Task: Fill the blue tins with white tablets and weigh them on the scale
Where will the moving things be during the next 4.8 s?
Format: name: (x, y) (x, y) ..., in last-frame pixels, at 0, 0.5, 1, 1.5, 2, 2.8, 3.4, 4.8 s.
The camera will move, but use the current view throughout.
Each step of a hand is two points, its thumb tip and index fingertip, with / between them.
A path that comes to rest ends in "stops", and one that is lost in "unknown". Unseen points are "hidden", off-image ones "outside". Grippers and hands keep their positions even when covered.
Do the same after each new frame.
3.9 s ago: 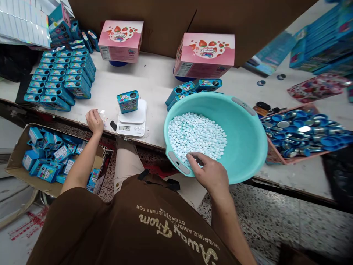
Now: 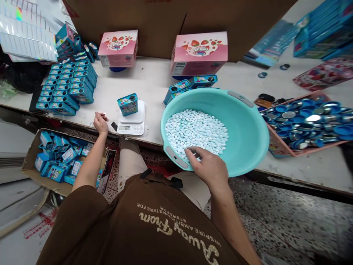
blue tin: (128, 105) (129, 98) (179, 86) (180, 92) (143, 92) (127, 102) (126, 106) (126, 106)
left hand: (94, 112)/(104, 115) (132, 104)/(125, 98) (171, 94)/(173, 76) (171, 100)/(171, 85) (142, 98)/(132, 89) (129, 107)/(121, 100) (96, 111)/(101, 110) (100, 112)/(105, 115)
right hand: (187, 151)/(185, 151) (187, 147)/(184, 148) (189, 144)/(186, 145) (191, 144)/(187, 144) (190, 145)/(187, 145) (187, 147)/(185, 149) (187, 149)/(185, 151) (172, 134)/(171, 134)

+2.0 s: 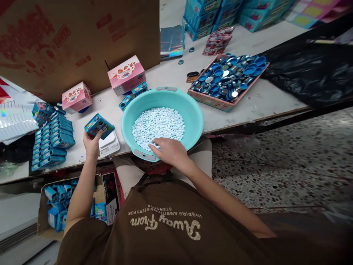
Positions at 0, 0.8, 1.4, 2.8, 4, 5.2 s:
blue tin: (99, 127) (97, 136) (96, 140) stops
left hand: (101, 130)/(94, 127) (101, 138)/(95, 136) (81, 153)/(86, 150) (85, 152)/(91, 152) (88, 153)/(93, 153) (88, 152)/(94, 153)
right hand: (150, 145)/(153, 145) (152, 148)/(155, 149) (153, 149)/(156, 150) (143, 141)/(144, 141) (99, 134)/(99, 133) (99, 133)/(98, 133)

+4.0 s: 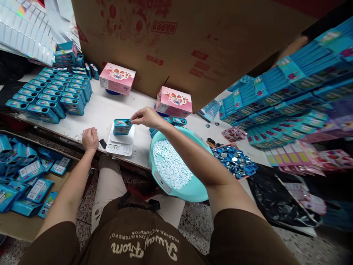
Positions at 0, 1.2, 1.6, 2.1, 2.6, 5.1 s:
left hand: (94, 128)/(97, 132) (95, 129)/(98, 133) (95, 129)/(98, 133) (95, 129)/(98, 133) (95, 129)/(98, 133) (83, 163)/(82, 156)
right hand: (131, 123)/(130, 122) (129, 122)/(127, 121) (128, 122)/(127, 121) (129, 124)/(127, 122) (129, 123)/(127, 121) (250, 197)/(227, 183)

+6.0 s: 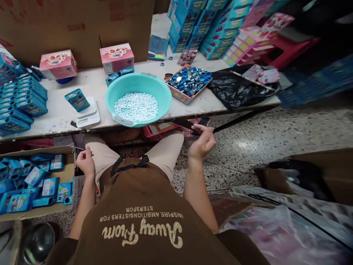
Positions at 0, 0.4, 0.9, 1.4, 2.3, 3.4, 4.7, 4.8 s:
blue tin: (77, 100) (77, 100) (77, 100) (77, 100) (77, 100) (78, 101) (117, 84) (118, 85)
left hand: (87, 147)/(90, 151) (97, 152)/(94, 149) (88, 148)/(89, 148) (70, 133)/(72, 135) (50, 123)/(52, 124) (82, 106)/(77, 101) (107, 95)/(118, 83) (108, 94)/(118, 84)
right hand: (213, 128)/(193, 125) (206, 124)/(190, 125) (169, 101)/(160, 108) (169, 100)/(161, 106) (145, 99)/(143, 106) (145, 102)/(141, 107) (127, 90)/(123, 89) (126, 90)/(122, 91)

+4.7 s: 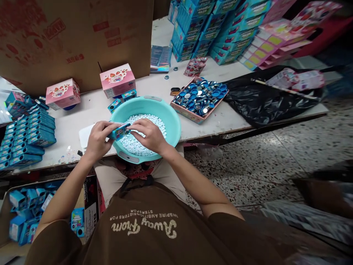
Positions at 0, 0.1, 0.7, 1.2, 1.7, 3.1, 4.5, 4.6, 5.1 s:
blue tin: (120, 132) (122, 132) (91, 132) (51, 162) (50, 159) (43, 146) stops
blue tin: (115, 105) (115, 105) (115, 105) (115, 105) (115, 105) (115, 105) (117, 112) (113, 115) (84, 126)
left hand: (111, 136)/(121, 126) (112, 136)/(121, 126) (96, 140)/(86, 130) (56, 163)/(44, 163) (52, 161)/(44, 159) (80, 141)/(77, 137) (115, 119)/(118, 115) (113, 121)/(114, 116) (91, 124)/(84, 122)
right hand: (131, 132)/(127, 131) (130, 131)/(126, 131) (122, 123)/(121, 124) (144, 145)/(145, 144) (138, 147)/(141, 148) (150, 139)/(150, 137) (140, 140)/(138, 136) (143, 140)/(140, 136) (138, 146)/(135, 143)

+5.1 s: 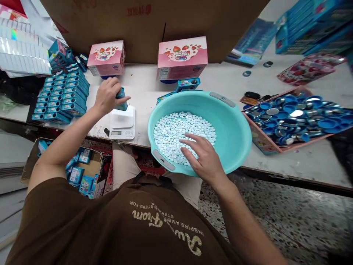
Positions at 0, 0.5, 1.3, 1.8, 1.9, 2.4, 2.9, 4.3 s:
blue tin: (121, 99) (126, 111) (121, 111) (121, 111) (120, 110) (160, 108) (180, 108) (183, 110)
left hand: (129, 99)/(121, 95) (136, 112)/(125, 108) (83, 130)/(89, 132) (117, 120)/(109, 108) (122, 118)/(114, 105) (152, 116)/(151, 101) (170, 113)/(175, 101) (175, 116)/(178, 103)
right hand: (182, 148)/(177, 142) (181, 153)/(176, 148) (184, 153)/(180, 150) (188, 154)/(184, 151) (190, 154)/(185, 151) (203, 150)/(193, 148) (216, 152)/(203, 151) (214, 149)/(204, 147)

